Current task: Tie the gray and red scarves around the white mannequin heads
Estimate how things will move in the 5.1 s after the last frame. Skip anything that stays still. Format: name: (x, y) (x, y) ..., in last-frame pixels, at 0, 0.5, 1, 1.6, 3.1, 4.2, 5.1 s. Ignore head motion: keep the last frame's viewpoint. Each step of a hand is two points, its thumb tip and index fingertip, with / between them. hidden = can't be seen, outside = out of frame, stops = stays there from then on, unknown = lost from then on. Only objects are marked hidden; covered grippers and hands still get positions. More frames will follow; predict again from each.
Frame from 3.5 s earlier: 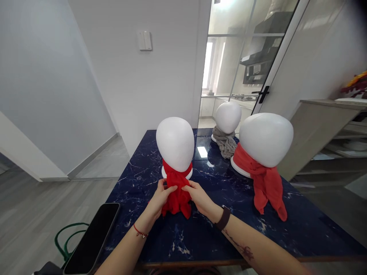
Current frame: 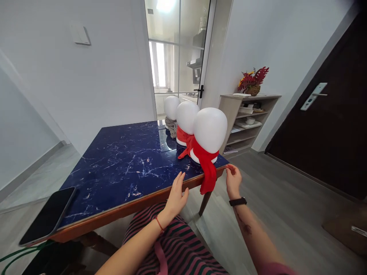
left hand: (186, 188)/(186, 173) (143, 204)/(143, 190) (133, 208)/(133, 193) (132, 209)/(133, 194) (131, 211)/(133, 195) (130, 212)/(133, 196) (129, 216)/(133, 197)
right hand: (226, 168)/(227, 165) (154, 202)/(149, 192) (142, 207)/(137, 196) (143, 208)/(137, 196) (143, 207)/(138, 196) (144, 208)/(138, 197) (145, 212)/(138, 198)

